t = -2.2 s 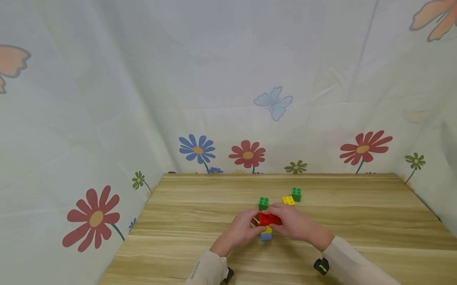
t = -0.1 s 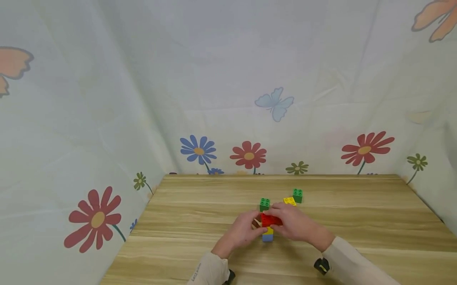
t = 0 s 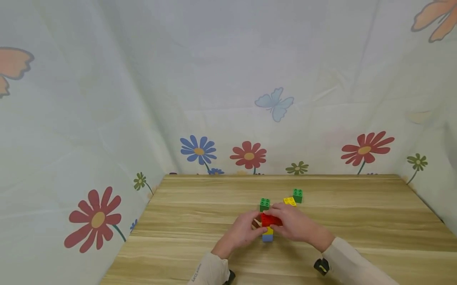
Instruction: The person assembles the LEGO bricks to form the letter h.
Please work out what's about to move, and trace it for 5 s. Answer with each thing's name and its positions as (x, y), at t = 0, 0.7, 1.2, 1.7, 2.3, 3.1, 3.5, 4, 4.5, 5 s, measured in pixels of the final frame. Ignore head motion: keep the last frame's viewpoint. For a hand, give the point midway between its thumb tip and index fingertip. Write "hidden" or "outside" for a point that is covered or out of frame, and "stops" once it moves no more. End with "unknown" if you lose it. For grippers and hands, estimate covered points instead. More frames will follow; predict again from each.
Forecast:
right hand: (262, 220) (262, 221) (262, 220) (261, 221) (260, 219) (260, 220) (261, 219) (263, 219) (265, 219) (271, 217)

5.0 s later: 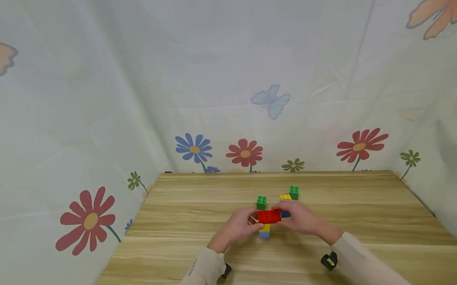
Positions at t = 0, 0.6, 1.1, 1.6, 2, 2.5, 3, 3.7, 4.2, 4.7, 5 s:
yellow and dark blue brick stack: (286, 203) (286, 203) (288, 208) (288, 213) (290, 220) (289, 224) stops
left hand: (259, 219) (259, 219) (259, 219) (263, 217) (265, 215) (269, 214) (272, 216) (276, 215) stops
right hand: (268, 215) (280, 199) (278, 202) (278, 207) (280, 213) (279, 218) stops

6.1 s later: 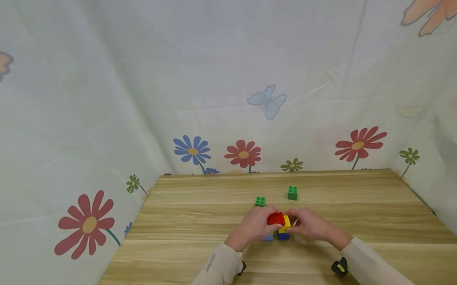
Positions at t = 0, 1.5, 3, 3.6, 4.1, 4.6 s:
left hand: (276, 219) (262, 220) stops
right hand: (277, 223) (276, 223) (289, 190) (286, 192) stops

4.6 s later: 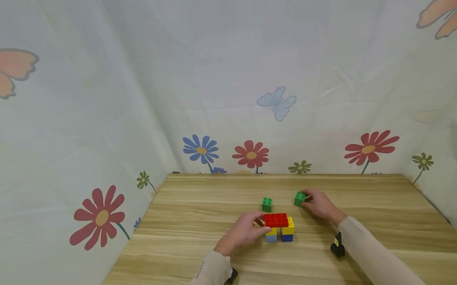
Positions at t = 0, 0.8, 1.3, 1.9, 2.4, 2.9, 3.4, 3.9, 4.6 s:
green square brick: (299, 199) (291, 203) (288, 203) (285, 206) (279, 212) (274, 214) (273, 214) stops
right hand: (294, 196) (286, 201) (283, 202) (280, 204) (273, 210) (269, 211) (269, 210) (267, 212) (265, 212)

